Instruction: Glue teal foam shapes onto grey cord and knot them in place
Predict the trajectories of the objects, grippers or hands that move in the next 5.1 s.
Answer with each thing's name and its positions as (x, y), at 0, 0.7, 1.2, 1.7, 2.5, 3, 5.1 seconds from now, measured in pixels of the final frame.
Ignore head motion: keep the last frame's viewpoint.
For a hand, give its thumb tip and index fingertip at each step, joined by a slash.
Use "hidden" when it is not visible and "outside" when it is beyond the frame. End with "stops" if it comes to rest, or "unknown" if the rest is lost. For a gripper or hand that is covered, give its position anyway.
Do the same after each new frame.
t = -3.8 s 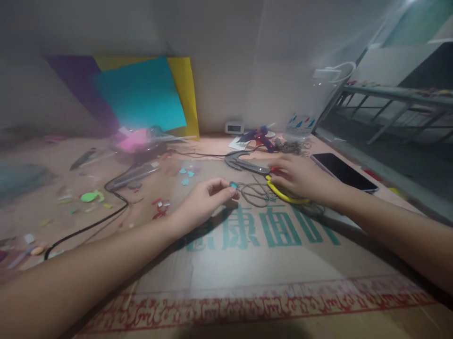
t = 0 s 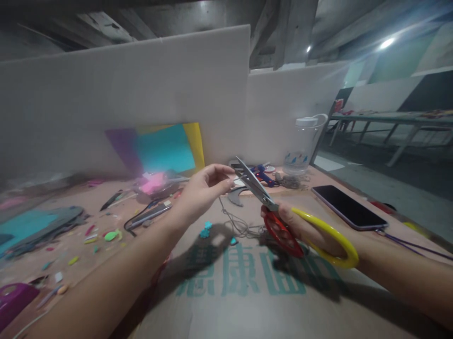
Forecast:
scissors with red and yellow handles: (280, 213) (281, 211) (285, 196) (282, 205) (282, 213) hidden hidden
grey cord with teal foam shapes: (238, 223) (239, 223) (238, 226) (235, 223) (238, 225) (237, 228) (226, 225)
left hand: (236, 180)/(232, 174) (237, 182)/(233, 178) (225, 183)/(225, 176) (223, 177)/(219, 171) (236, 186)/(236, 183) (237, 186)/(237, 196) (229, 182)/(233, 182)
right hand: (280, 205)/(274, 228) (272, 207)/(271, 217) (279, 192)/(279, 208) (285, 195)/(267, 221) (273, 202)/(272, 226) unknown

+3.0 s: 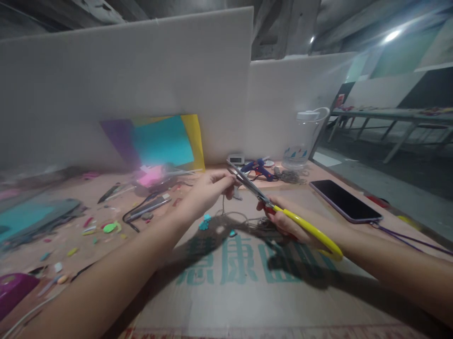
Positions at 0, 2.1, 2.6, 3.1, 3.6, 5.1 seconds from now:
scissors with red and yellow handles: hidden hidden hidden (284, 186) (277, 192) (278, 192)
grey cord with teal foam shapes: (236, 220) (225, 218) (222, 220) (226, 218) (232, 219) (243, 220)
left hand: (236, 179)/(237, 189) (229, 175)/(232, 175) (234, 179)/(232, 175) (229, 164)/(228, 171) (239, 180)/(237, 180) (225, 198)/(229, 197)

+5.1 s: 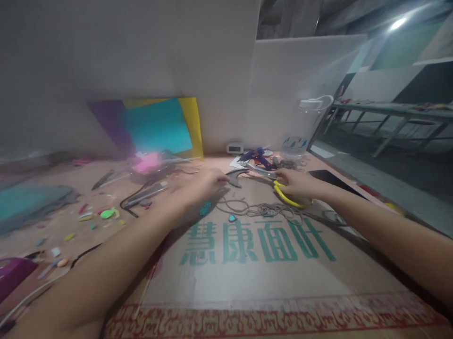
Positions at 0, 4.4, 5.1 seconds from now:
grey cord with teal foam shapes: (242, 207) (236, 208) (230, 204)
left hand: (224, 186)/(229, 185) (210, 197)/(219, 197) (198, 188)/(204, 189)
right hand: (275, 187)/(274, 174) (260, 202)/(280, 211) (250, 211)/(250, 209)

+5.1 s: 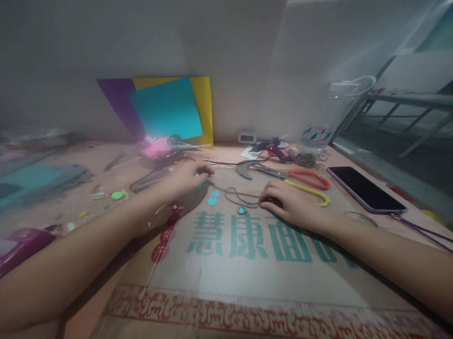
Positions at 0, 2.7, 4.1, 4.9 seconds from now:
scissors with red and yellow handles: (286, 176) (280, 185) (273, 195) (274, 194)
grey cord with teal foam shapes: (240, 196) (249, 196) (245, 205) (247, 204)
left hand: (207, 177)/(214, 178) (234, 184)/(231, 191) (235, 197)/(236, 198) (237, 190)/(234, 195)
right hand: (262, 205)/(261, 202) (270, 199)/(270, 177) (267, 207)/(271, 190) (267, 209)/(272, 187)

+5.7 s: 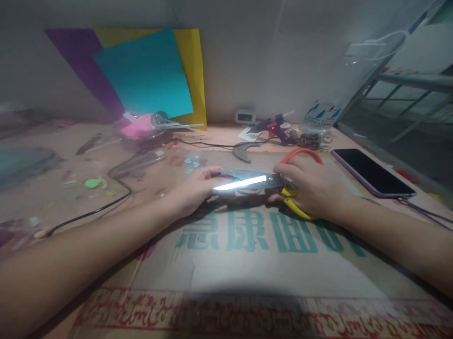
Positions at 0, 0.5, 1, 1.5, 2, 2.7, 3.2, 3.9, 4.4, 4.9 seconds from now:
scissors with red and yellow handles: (276, 182) (276, 183) (283, 175) (277, 179) (289, 171) (281, 178) (279, 180) (280, 181) (293, 162) (293, 162)
grey cord with teal foam shapes: (248, 192) (248, 193) (252, 184) (252, 192) (251, 184) (253, 189) (254, 191) (253, 191) (256, 185) (256, 186)
left hand: (237, 182)/(236, 185) (234, 186)/(231, 186) (236, 175)/(228, 185) (237, 189)/(233, 190) (233, 170)/(228, 183) (239, 180)/(230, 187) (236, 194)/(235, 198) (236, 190)/(235, 194) (239, 175)/(232, 186) (229, 175)/(234, 176)
right hand: (269, 194)/(274, 175) (269, 194)/(275, 178) (271, 191)/(279, 172) (271, 192)/(277, 172) (275, 184)/(283, 167) (276, 187)/(280, 170) (276, 187)/(278, 171) (279, 187)/(277, 173) (284, 172)/(289, 154) (296, 162)/(295, 162)

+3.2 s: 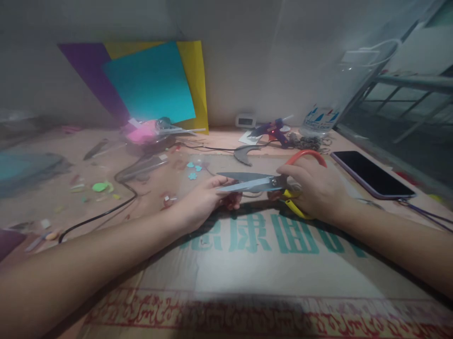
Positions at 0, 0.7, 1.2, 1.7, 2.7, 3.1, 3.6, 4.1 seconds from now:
scissors with red and yellow handles: (280, 183) (280, 183) (293, 165) stops
grey cord with teal foam shapes: (255, 194) (254, 194) (257, 188) (257, 188) (239, 183) (242, 187) (233, 180) (237, 183)
left hand: (238, 196)/(237, 200) (238, 193)/(236, 196) (240, 178)/(233, 189) (231, 179)/(235, 179) (218, 179)/(224, 184) (237, 184)/(235, 185) (208, 163)/(203, 170) (224, 166)/(225, 169)
right hand: (277, 189)/(278, 174) (279, 190)/(277, 176) (285, 175)/(289, 157) (296, 165)/(295, 165) (244, 176)/(246, 180) (244, 183)/(243, 186) (256, 182)/(244, 181) (253, 175)/(245, 176)

